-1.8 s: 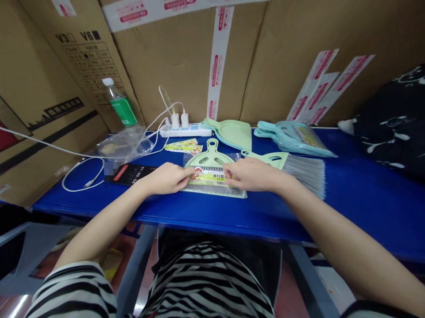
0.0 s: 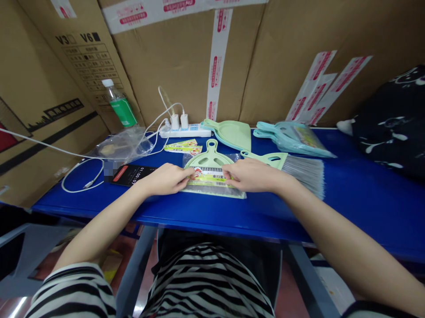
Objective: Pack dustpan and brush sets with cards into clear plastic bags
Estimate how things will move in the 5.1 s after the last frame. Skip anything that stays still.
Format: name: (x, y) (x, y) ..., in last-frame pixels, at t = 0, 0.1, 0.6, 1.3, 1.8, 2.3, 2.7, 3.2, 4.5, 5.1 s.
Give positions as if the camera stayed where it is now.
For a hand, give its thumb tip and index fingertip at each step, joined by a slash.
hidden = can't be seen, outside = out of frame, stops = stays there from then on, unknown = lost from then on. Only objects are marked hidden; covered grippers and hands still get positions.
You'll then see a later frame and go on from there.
bagged green dustpan and brush set: (213, 173) (213, 173) (213, 173) (213, 173) (213, 174) (213, 173) (212, 173) (214, 174) (211, 172) (207, 163)
left hand: (188, 179)/(190, 180) (188, 179)/(190, 180) (188, 179)/(191, 179) (187, 180)/(194, 181) (184, 182)/(200, 186) (184, 180)/(195, 184) (186, 183)/(205, 183) (188, 178)/(200, 176) (184, 171)/(185, 166) (185, 173)/(182, 174)
right hand: (229, 180)/(228, 182) (229, 181)/(228, 182) (229, 183)/(229, 184) (217, 178)/(227, 176) (224, 181)/(229, 177) (227, 174)/(227, 176) (212, 180)/(218, 178) (222, 169)/(218, 171) (232, 168)/(226, 162) (220, 157)/(219, 137)

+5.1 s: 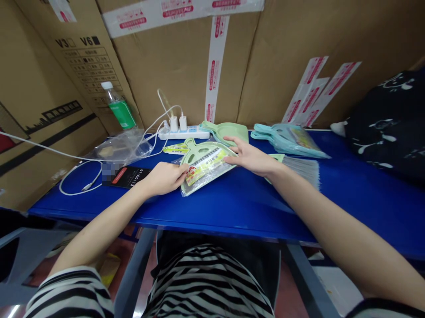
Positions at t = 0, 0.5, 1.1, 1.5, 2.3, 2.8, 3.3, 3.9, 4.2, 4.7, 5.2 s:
bagged green dustpan and brush set: (206, 164) (220, 141) (261, 136) (286, 132) (280, 130) (282, 128) (293, 132) stops
green dustpan: (230, 131) (230, 131) (230, 131) (230, 131) (230, 131) (230, 131) (235, 133) (228, 128) (210, 144) (217, 180) (217, 178)
green brush with grey bristles: (287, 163) (287, 163) (287, 163) (287, 163) (287, 163) (287, 163) (291, 167) (295, 172) (286, 165) (236, 180) (226, 179)
left hand: (184, 175)/(181, 176) (189, 177)/(193, 174) (188, 178)/(192, 177) (188, 178)/(190, 178) (191, 177)/(197, 176) (197, 171)/(211, 166) (227, 143)/(229, 145) (220, 140)/(219, 144) (205, 159)/(204, 162) (218, 194)/(221, 194) (187, 153)/(190, 159)
right hand: (218, 159)/(218, 139) (234, 135)/(237, 126) unknown

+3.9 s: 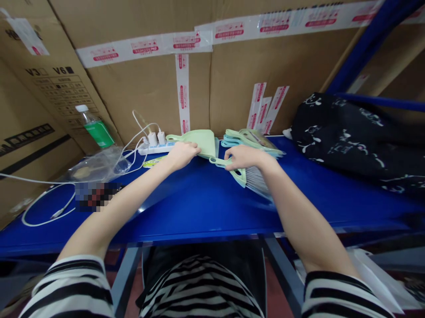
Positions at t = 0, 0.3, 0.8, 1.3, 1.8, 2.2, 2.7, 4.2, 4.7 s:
green dustpan: (200, 142) (185, 157) (192, 190) stops
green brush with grey bristles: (245, 176) (239, 170) (207, 187) (199, 188) (194, 188) (192, 188) (192, 189) (187, 185) (187, 185)
left hand: (194, 153)/(194, 157) (181, 172)/(181, 174) (193, 203)/(198, 202) (164, 167)/(170, 172) (169, 173)/(171, 178) (172, 174)/(173, 180) (173, 177)/(174, 181) (177, 172)/(178, 177) (182, 173)/(179, 177)
right hand: (227, 169)/(223, 165) (218, 162)/(216, 157) (188, 179)/(186, 173) (192, 190)/(185, 184) (183, 187)/(178, 176) (184, 197)/(176, 175) unknown

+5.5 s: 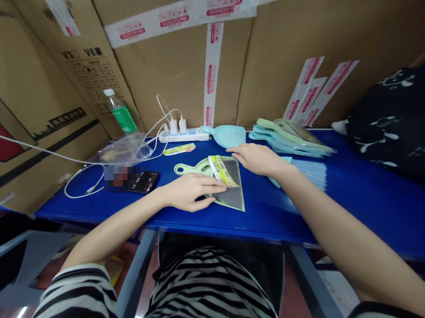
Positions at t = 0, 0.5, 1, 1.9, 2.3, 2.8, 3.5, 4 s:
green dustpan: (216, 179) (216, 179) (216, 179) (216, 179) (216, 179) (216, 179) (218, 178) (231, 163)
green brush with grey bristles: (214, 174) (214, 174) (214, 174) (214, 174) (214, 174) (214, 174) (213, 176) (225, 161)
yellow and white product card: (222, 171) (229, 182) (231, 182) (231, 181) (230, 180) (229, 180) (231, 178) (241, 163)
clear plastic bag: hidden hidden hidden hidden hidden (125, 150) (124, 152) (138, 171)
left hand: (214, 199)/(229, 195) (214, 204)/(230, 201) (218, 203)/(223, 199) (220, 203)/(219, 197) (201, 170)/(196, 172) (180, 160)/(181, 163) (155, 160)/(156, 160) (177, 167)/(174, 172)
right hand: (233, 155)/(225, 153) (227, 167)/(222, 163) (225, 168)/(221, 163) (222, 171)/(219, 163) (224, 163)/(223, 156) (230, 158)/(223, 158) (233, 155)/(229, 161) (247, 140)/(240, 148)

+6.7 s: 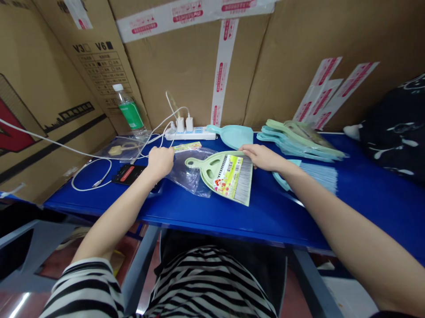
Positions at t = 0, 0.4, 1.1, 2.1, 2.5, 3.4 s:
green dustpan: (225, 175) (222, 176) (219, 176) (204, 172) (207, 169) (209, 167)
green brush with grey bristles: (220, 171) (217, 172) (215, 173) (201, 170) (205, 167) (206, 166)
yellow and white product card: (229, 176) (225, 176) (223, 178) (219, 178) (222, 174) (223, 170)
clear plastic bag: (189, 173) (198, 173) (200, 173) (199, 173) (204, 171) (207, 170)
left hand: (166, 156)/(169, 156) (178, 156)/(183, 154) (181, 161)/(185, 157) (169, 156)/(172, 150) (170, 157)/(175, 151) (172, 157)/(176, 153)
right hand: (241, 153)/(235, 159) (239, 153)/(233, 159) (235, 152)/(229, 155) (228, 157)/(226, 151) (226, 161)/(221, 160) (226, 160)/(217, 155)

